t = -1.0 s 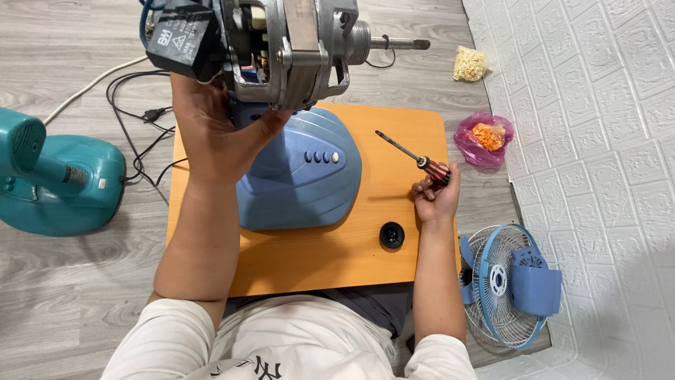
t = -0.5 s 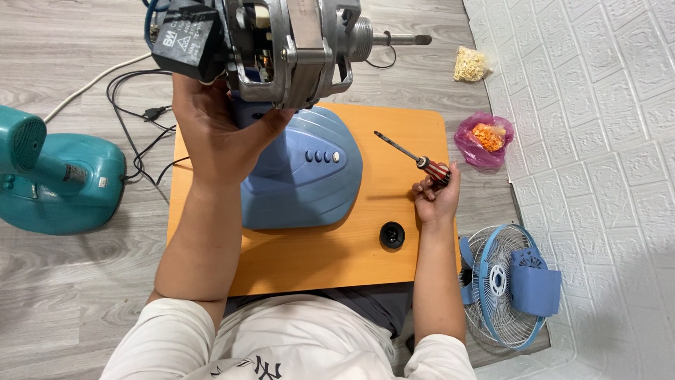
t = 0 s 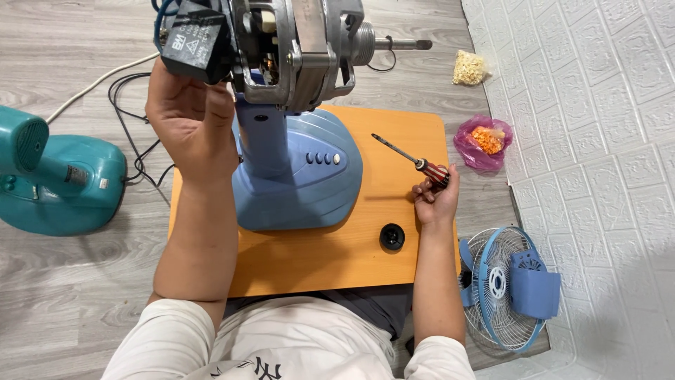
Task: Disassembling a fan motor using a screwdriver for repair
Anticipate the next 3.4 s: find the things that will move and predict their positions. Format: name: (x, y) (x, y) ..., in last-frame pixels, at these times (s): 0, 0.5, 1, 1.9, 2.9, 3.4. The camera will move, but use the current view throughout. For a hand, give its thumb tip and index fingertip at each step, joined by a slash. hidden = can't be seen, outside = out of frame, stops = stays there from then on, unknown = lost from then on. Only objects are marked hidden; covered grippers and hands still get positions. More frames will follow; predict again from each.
left hand: (219, 99)/(207, 57) (220, 85)/(187, 50) (237, 97)/(157, 8) (240, 74)/outside (217, 69)/outside (239, 72)/outside

